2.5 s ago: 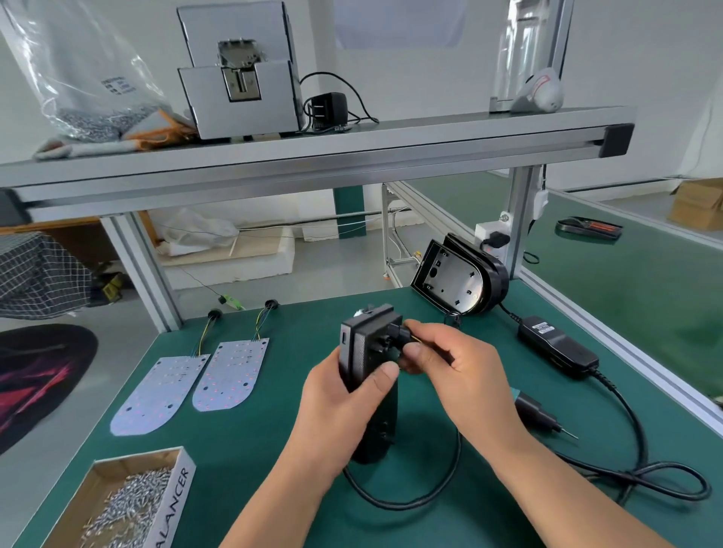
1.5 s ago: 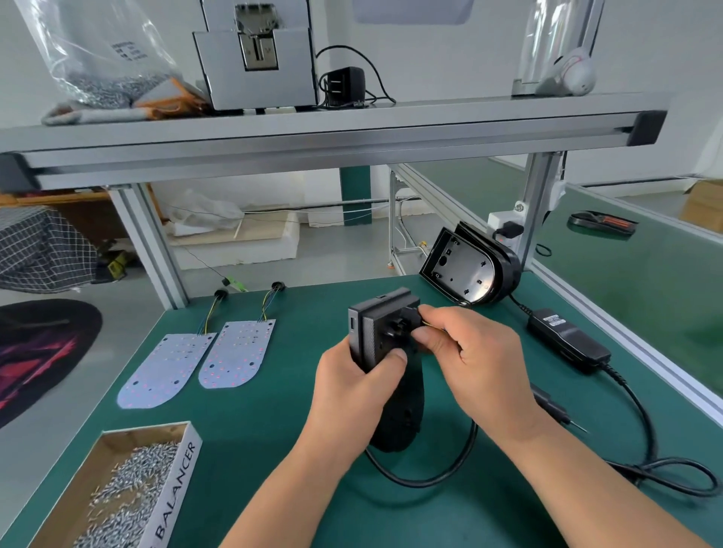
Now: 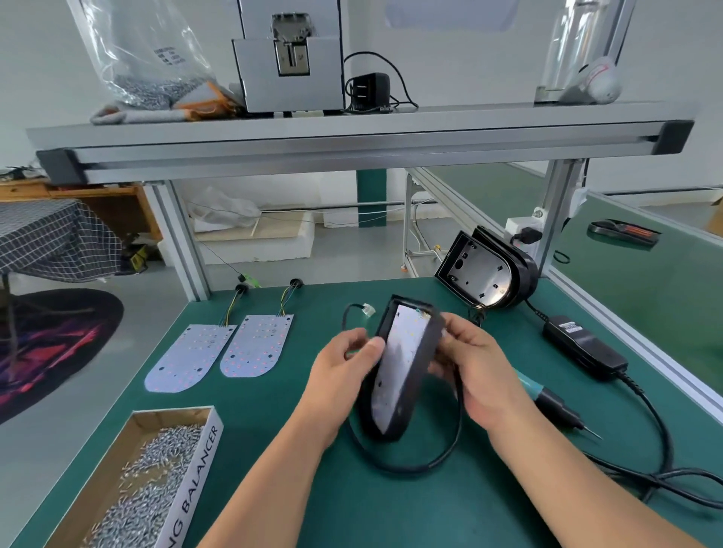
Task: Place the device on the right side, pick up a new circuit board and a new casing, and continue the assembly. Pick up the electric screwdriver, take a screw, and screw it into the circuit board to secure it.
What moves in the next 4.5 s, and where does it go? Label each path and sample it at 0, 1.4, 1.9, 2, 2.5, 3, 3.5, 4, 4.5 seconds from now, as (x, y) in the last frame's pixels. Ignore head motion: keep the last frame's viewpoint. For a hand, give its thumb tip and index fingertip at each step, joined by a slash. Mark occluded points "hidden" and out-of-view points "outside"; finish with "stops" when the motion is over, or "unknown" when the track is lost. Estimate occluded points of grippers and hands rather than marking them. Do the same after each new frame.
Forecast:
black casing with LED circuit board and cable: (400, 367) (381, 410) stops
teal electric screwdriver: (531, 389) (483, 362) (489, 358) (492, 344) (495, 340) (520, 339) stops
left hand: (381, 338)/(380, 340) (145, 440)/(167, 434) (167, 439)/(178, 448) (174, 429)/(187, 435) (330, 390)/(334, 382) (416, 427)/(418, 450) (421, 439)/(430, 459) (422, 443)/(428, 462) (423, 448)/(427, 467)
right hand: (428, 338)/(415, 326) (461, 356)/(479, 335) (474, 365)/(494, 364) (476, 352)/(491, 351) (486, 307)/(476, 309) (539, 293)/(513, 301) (536, 298)/(505, 305) stops

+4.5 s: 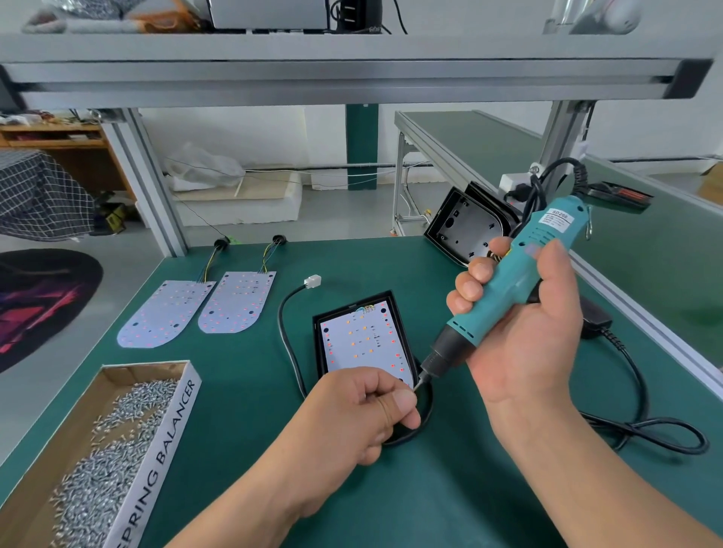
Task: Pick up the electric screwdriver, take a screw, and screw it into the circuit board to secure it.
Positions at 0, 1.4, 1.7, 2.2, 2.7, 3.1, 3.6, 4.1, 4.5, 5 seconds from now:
black casing with LED circuit board and cable: (367, 355) (367, 355) (367, 355) (367, 355) (367, 355) (367, 355) (367, 355) (362, 367) (370, 370) (374, 371)
teal electric screwdriver: (509, 284) (509, 279) (495, 269) (502, 285) (486, 260) (501, 279) (502, 287) (492, 292) (482, 294) (486, 294)
small silver screw: (416, 389) (409, 389) (403, 383) (394, 374) (386, 366) (387, 367) (390, 368) (376, 377) (378, 403) (381, 403)
left hand: (406, 399)/(409, 417) (396, 391)/(402, 406) (399, 392)/(402, 408) (390, 384)/(402, 387) (368, 374)/(379, 394) (373, 371)/(381, 396) (374, 369)/(390, 369) (328, 353)/(294, 374) (347, 361)/(296, 377) (350, 363)/(301, 373)
right hand: (531, 246)/(493, 255) (533, 247)/(489, 247) (520, 244)/(466, 235) (515, 247)/(484, 254) (493, 241)/(456, 238) (506, 245)/(472, 234) (496, 252)/(474, 250) (468, 260)/(460, 257) (442, 275)/(450, 284) (443, 277)/(453, 294)

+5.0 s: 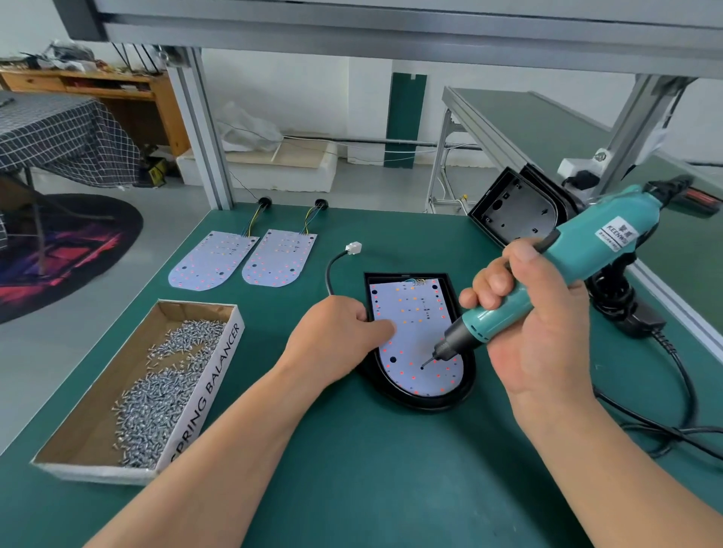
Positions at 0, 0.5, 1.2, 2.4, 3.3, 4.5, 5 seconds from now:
black casing with LED circuit board and cable: (416, 337) (419, 327) (419, 327) (419, 327) (419, 327) (413, 332) (434, 339)
teal electric screwdriver: (550, 271) (571, 271) (586, 266) (590, 263) (582, 264) (567, 272) (562, 274)
small silver screw: (424, 366) (433, 339) (444, 328) (434, 334) (433, 332) (425, 337) (425, 344)
left hand: (389, 328)/(342, 330) (362, 316)/(380, 308) (413, 348)/(433, 344) (426, 333)/(425, 357) (416, 337)/(422, 343) (387, 319)/(352, 337) (409, 322)/(378, 344)
right hand: (505, 249)/(514, 268) (560, 232)/(554, 248) (580, 225)/(576, 241) (577, 221)/(569, 239) (559, 230)/(555, 216) (550, 230)/(543, 250) (541, 232)/(539, 252)

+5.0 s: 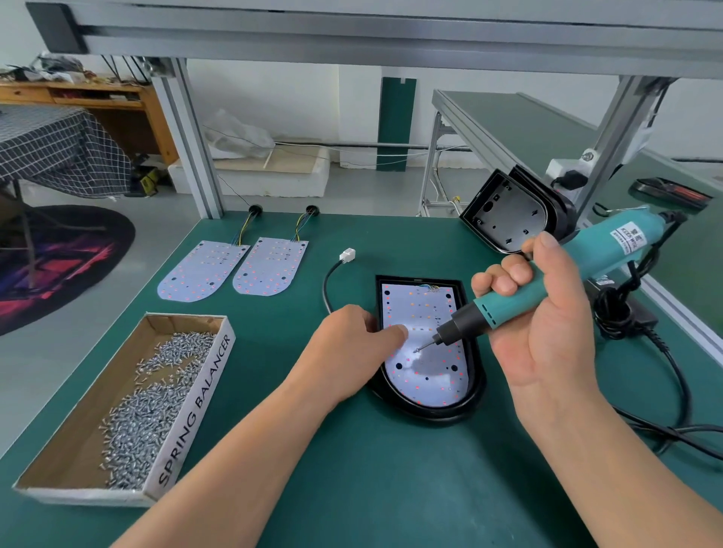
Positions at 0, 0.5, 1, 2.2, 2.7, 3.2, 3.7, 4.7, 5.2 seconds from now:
black casing with LED circuit board and cable: (427, 345) (414, 348) (412, 349) (413, 348) (430, 334) (415, 354) (408, 362) (420, 363) (410, 372)
teal electric screwdriver: (551, 277) (539, 275) (526, 279) (581, 269) (520, 278) (497, 289) (492, 296) (510, 279) (519, 278)
small silver screw: (417, 351) (417, 370) (413, 382) hidden hidden hidden hidden hidden hidden
left hand: (401, 329)/(371, 351) (396, 337)/(365, 347) (395, 337)/(365, 345) (397, 337)/(362, 341) (405, 303)/(390, 317) (410, 294)/(385, 332) (396, 312)/(396, 318) (391, 287)/(396, 294) (383, 306)/(385, 323)
right hand: (529, 235)/(528, 255) (496, 250)/(506, 265) (478, 261)/(492, 276) (503, 274)/(484, 258) (481, 262)/(481, 263) (452, 308)/(472, 290) (448, 308)/(463, 296) (466, 303)/(481, 295) (480, 263)/(471, 260)

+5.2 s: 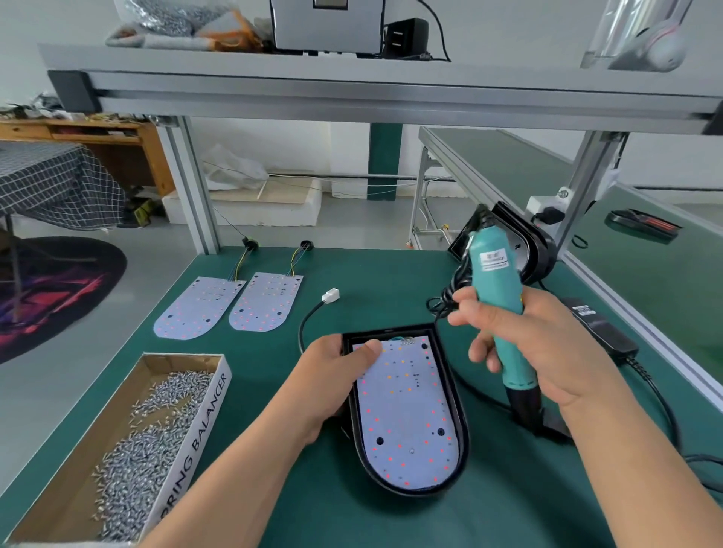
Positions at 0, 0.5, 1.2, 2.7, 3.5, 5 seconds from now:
black casing with LED circuit board and cable: (404, 408) (397, 407) (397, 407) (397, 407) (397, 407) (412, 420)
teal electric screwdriver: (504, 316) (556, 303) (567, 311) (571, 307) (564, 311) (553, 300)
left hand: (377, 342)/(379, 358) (308, 341)/(321, 309) (404, 373)/(422, 371) (430, 386)/(438, 377) (351, 332)/(333, 332) (397, 378)/(386, 376)
right hand: (467, 303)/(458, 298) (546, 257)/(529, 274) (582, 264)/(557, 280) (578, 263)/(552, 282) (585, 266)/(552, 284) (524, 274)/(525, 283)

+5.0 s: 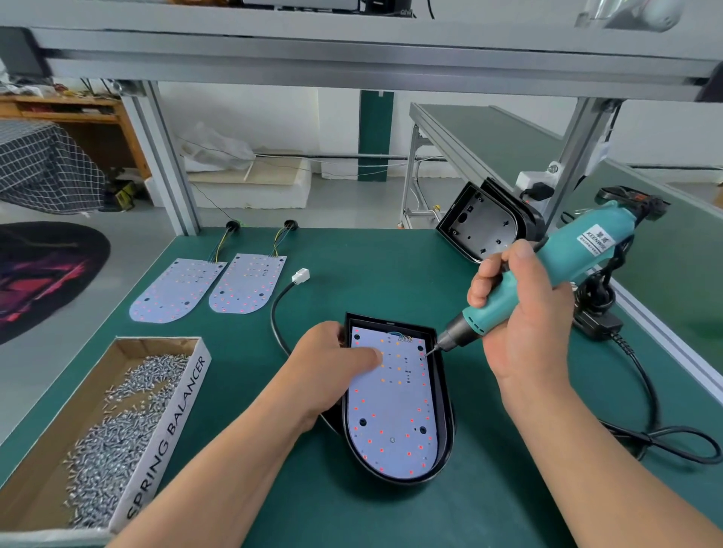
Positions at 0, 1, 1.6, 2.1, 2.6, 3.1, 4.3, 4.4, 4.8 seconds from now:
teal electric screwdriver: (538, 275) (559, 264) (554, 276) (555, 276) (551, 277) (539, 284) (539, 280) (532, 280) (525, 284)
left hand: (379, 357)/(370, 356) (379, 345)/(349, 366) (173, 393)/(183, 393) (151, 369)/(166, 367) (140, 359)/(164, 365) (325, 334)/(322, 326) (385, 365)/(399, 376) (381, 363)/(392, 368) (382, 365)/(398, 351)
right hand: (508, 248)/(510, 258) (551, 228)/(521, 236) (560, 235)/(536, 252) (552, 235)/(534, 252) (541, 238)/(531, 252) (545, 236)/(520, 255) (539, 233)/(512, 253) (538, 234)/(507, 253) (529, 234)/(502, 258)

